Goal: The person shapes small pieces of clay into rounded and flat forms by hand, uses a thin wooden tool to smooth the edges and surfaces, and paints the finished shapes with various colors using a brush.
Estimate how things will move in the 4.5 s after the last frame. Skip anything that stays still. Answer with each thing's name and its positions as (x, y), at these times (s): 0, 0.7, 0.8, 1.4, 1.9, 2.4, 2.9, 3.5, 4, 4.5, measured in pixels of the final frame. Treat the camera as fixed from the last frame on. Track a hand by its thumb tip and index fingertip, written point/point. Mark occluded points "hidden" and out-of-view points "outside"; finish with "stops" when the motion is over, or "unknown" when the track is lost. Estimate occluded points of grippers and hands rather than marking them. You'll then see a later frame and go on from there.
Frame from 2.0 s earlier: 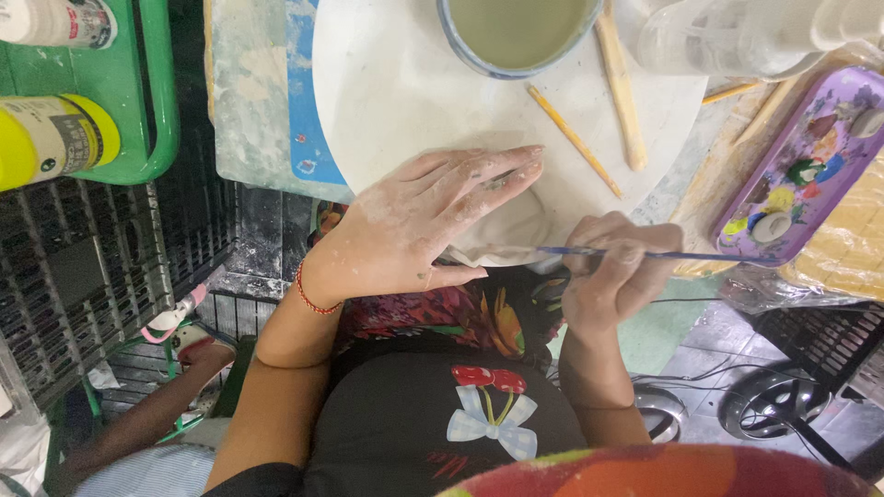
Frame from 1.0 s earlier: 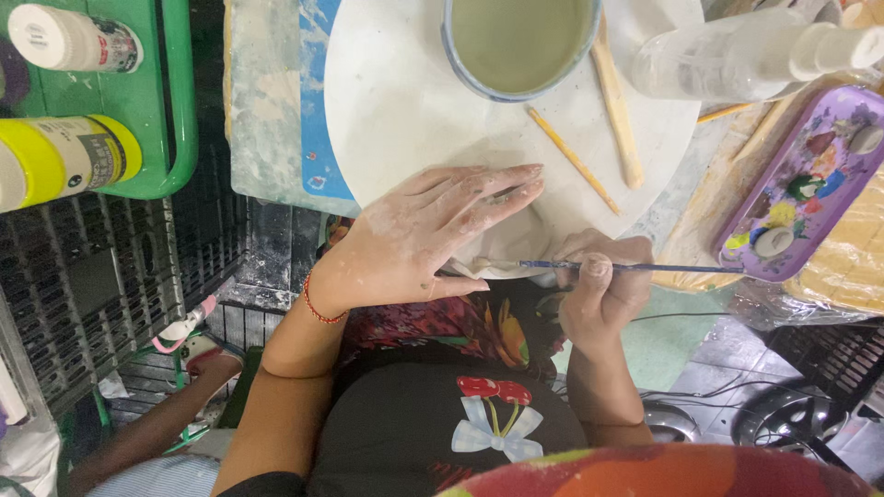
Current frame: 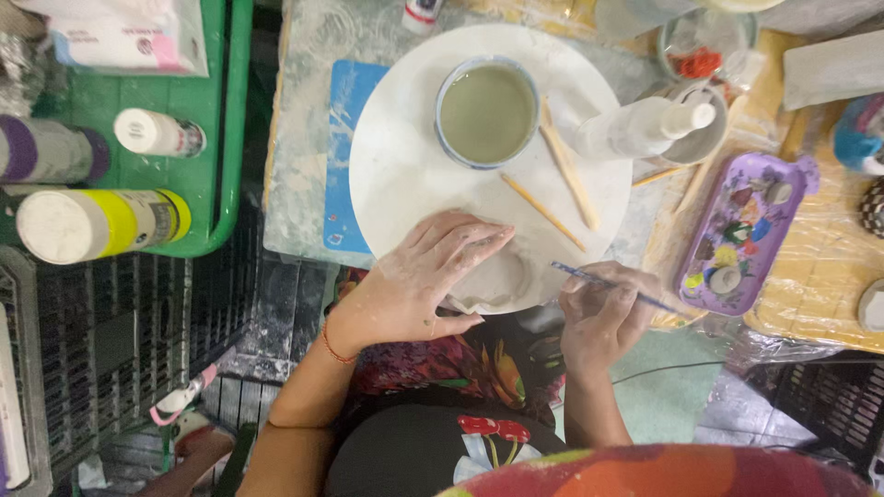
blue paintbrush: (619, 289) (562, 230) (551, 250) (559, 238) stops
scalloped gray clay dish: (490, 276) (482, 242) (476, 244) (495, 237) (708, 310) (764, 254) (761, 262) (781, 272) stops
left hand: (476, 322)/(513, 230) (491, 331)/(503, 255) (494, 338)/(498, 261) (548, 365)/(551, 262) (772, 436)/outside (809, 265)/(802, 228) (843, 279)/(845, 236) (783, 336)/(744, 353) (676, 323)/(740, 269) (686, 316)/(724, 263)
right hand: (627, 286)/(615, 275) (556, 271)/(566, 254) (546, 269)/(553, 246) (634, 302)/(653, 246) (811, 403)/(813, 364) (883, 351)/(876, 314) (880, 348)/outside (815, 380)/(772, 375) (771, 334)/(746, 334) (736, 310)/(783, 310)

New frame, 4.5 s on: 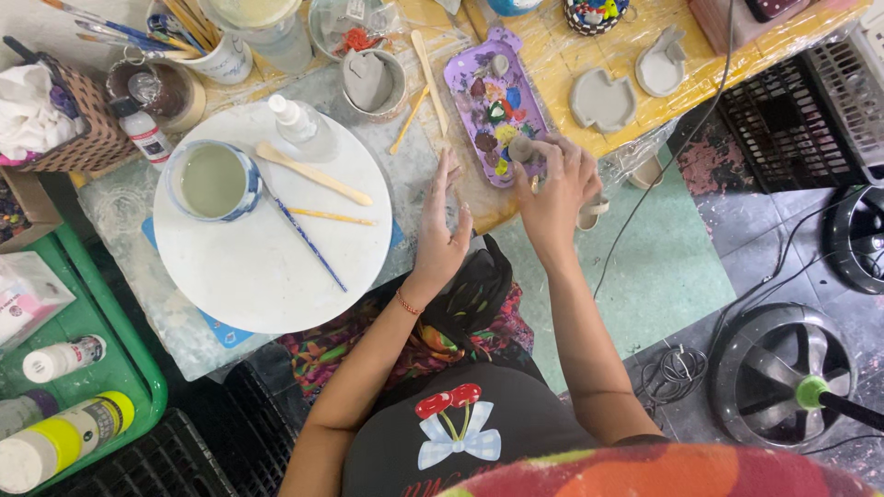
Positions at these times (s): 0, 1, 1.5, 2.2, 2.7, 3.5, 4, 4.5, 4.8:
small round clay disc: (522, 149) (526, 147) (522, 157) hidden hidden (288, 282) (203, 209) (137, 207) (188, 178)
thin yellow wooden tool: (330, 217) (330, 217) (330, 217) (330, 217) (330, 231) (368, 227) (249, 194) (218, 159) (218, 158)
left hand: (467, 206)/(443, 154) (465, 201)/(451, 161) (457, 219)/(452, 184) (231, 329)/(207, 301) (241, 328)/(211, 282) (188, 311)/(166, 271) outside outside outside
right hand: (513, 170)/(533, 144) (517, 164)/(531, 135) (523, 158)/(525, 154) (284, 269)/(274, 245) (276, 247)/(277, 241) (297, 237)/(315, 234) (72, 248)/(38, 235) outside outside

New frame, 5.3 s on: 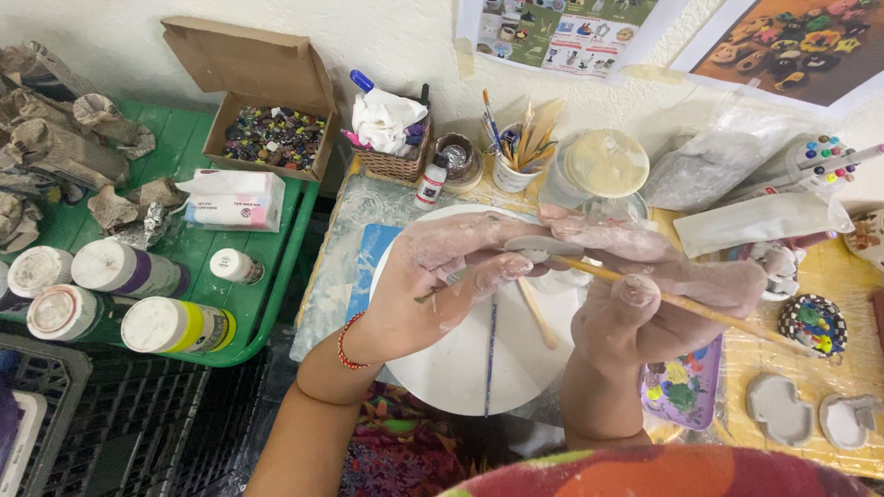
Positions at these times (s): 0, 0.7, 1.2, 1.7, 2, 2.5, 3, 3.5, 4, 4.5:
small round clay disc: (544, 248) (544, 250) (543, 242) (543, 239) (539, 237) (542, 240) (543, 245) (533, 229) (427, 153) (459, 164)
thin yellow wooden tool: (684, 304) (692, 302) (692, 294) (688, 284) (691, 285) (698, 288) (701, 294) (720, 285) (492, 240) (548, 221)
left hand: (515, 270)/(536, 238) (519, 270)/(541, 236) (520, 265)/(539, 239) (519, 262)/(542, 227) (514, 265)/(532, 233) (517, 265)/(536, 237) (514, 267)/(537, 245) (507, 253)/(528, 227) (418, 161)/(423, 144) (455, 177)/(465, 153)
right hand: (640, 280)/(667, 274) (646, 280)/(688, 258) (641, 282)/(667, 259) (628, 284)/(645, 258) (642, 272)/(655, 255) (645, 276)/(667, 254) (648, 278)/(684, 245) (632, 245)/(652, 233) (478, 249)/(489, 245) (512, 234)/(513, 233)

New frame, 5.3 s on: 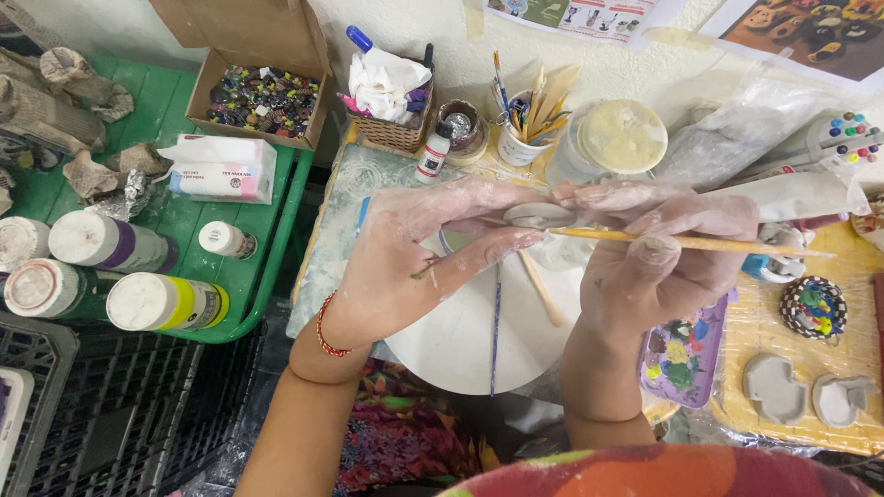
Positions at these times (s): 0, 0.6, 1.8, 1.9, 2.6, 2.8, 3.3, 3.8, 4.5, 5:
small round clay disc: (539, 215) (543, 214) (545, 218) (543, 219) (548, 221) (544, 216) (542, 216) (456, 137) (507, 184) (541, 220)
thin yellow wooden tool: (687, 242) (693, 243) (694, 259) (699, 261) (704, 269) (693, 266) (700, 263) (513, 208) (673, 231) (702, 260)
left hand: (519, 246)/(531, 192) (524, 242)/(527, 197) (524, 248)/(537, 197) (523, 250)/(539, 197) (526, 251)/(545, 197) (525, 246)/(543, 195) (524, 247)/(540, 196) (454, 155)/(469, 105) (493, 209)/(513, 159) (525, 241)/(528, 177)
right hand: (661, 246)/(679, 218) (667, 241)/(681, 218) (660, 254)/(678, 228) (662, 258)/(677, 233) (668, 263)/(685, 236) (658, 255)/(683, 230) (664, 260)/(671, 229) (492, 222)/(501, 218) (681, 211)/(681, 204) (687, 252)/(691, 227)

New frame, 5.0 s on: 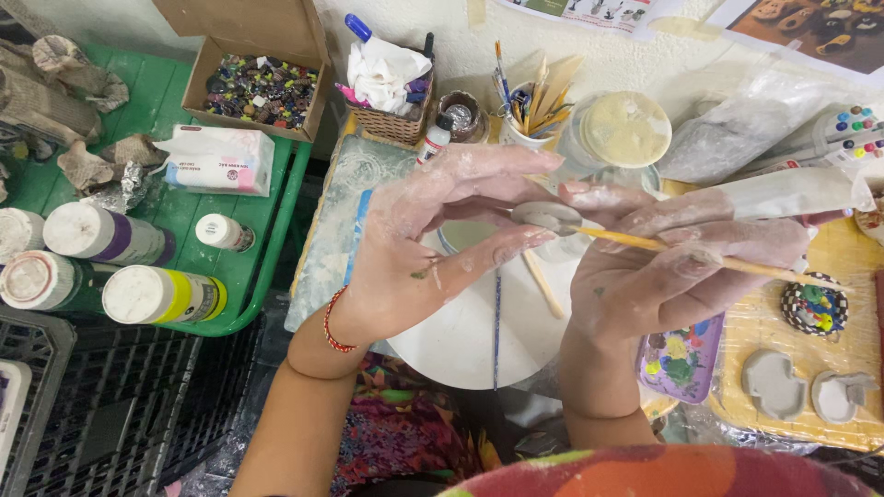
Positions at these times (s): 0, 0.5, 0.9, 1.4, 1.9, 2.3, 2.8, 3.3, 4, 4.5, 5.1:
small round clay disc: (546, 217) (547, 220) (551, 223) (556, 227) (554, 229) (553, 235) (554, 233) (549, 234) (543, 239) stops
thin yellow wooden tool: (711, 258) (718, 264) (720, 268) (709, 271) (706, 273) (709, 284) (705, 289) (707, 281) (704, 285) (716, 281) (707, 281)
left hand: (529, 238)/(533, 171) (534, 243)/(526, 174) (536, 245)/(530, 175) (537, 248)/(533, 178) (541, 250)/(534, 198) (537, 256)/(538, 206) (541, 254)/(529, 187) (535, 257)/(526, 173) (537, 263)/(540, 189) (533, 269)/(533, 209) (531, 270)/(523, 192)
right hand: (696, 250)/(701, 224) (698, 249)/(733, 219) (701, 252)/(764, 216) (692, 261)/(797, 223) (704, 259)/(774, 226) (705, 262)/(767, 224) (713, 279)/(750, 244) (696, 266)/(786, 229) (701, 264)/(767, 231) (701, 265)/(758, 232) (695, 254)/(714, 239)

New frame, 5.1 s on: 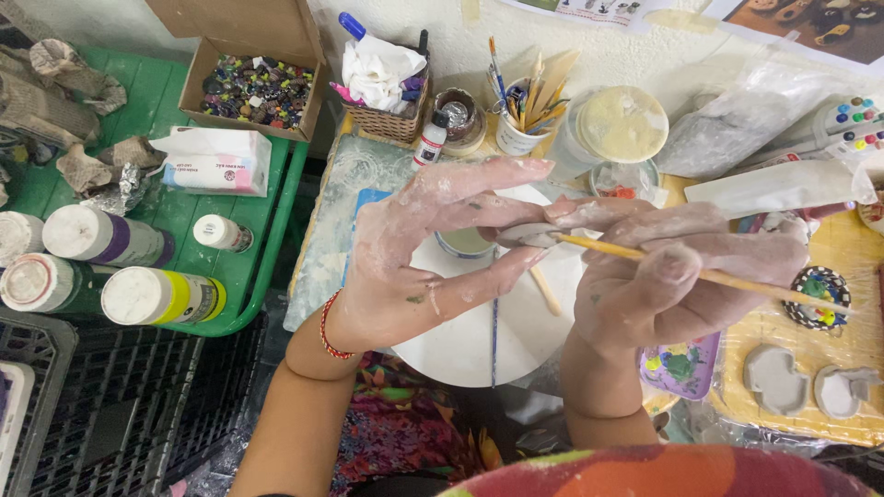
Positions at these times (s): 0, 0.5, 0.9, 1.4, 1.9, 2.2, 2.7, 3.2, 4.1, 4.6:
thin yellow wooden tool: (702, 273) (707, 266) (704, 262) (705, 262) (704, 256) (696, 260) (684, 258) (699, 263) (695, 250) (681, 254)
left hand: (525, 264)/(515, 185) (525, 252)/(514, 170) (520, 253)/(506, 160) (522, 255)/(503, 161) (525, 264)/(501, 164) (525, 262)/(499, 164) (526, 266)/(496, 166) (521, 250)/(519, 185) (524, 259)/(519, 178) (522, 264)/(513, 174)
right hand: (689, 247)/(709, 231) (681, 251)/(744, 215) (678, 242)/(710, 217) (690, 243)/(727, 207) (678, 237)/(700, 211) (672, 247)/(702, 210) (661, 254)/(671, 224) (684, 262)/(732, 206) (687, 246)/(751, 197) (667, 243)/(687, 216)

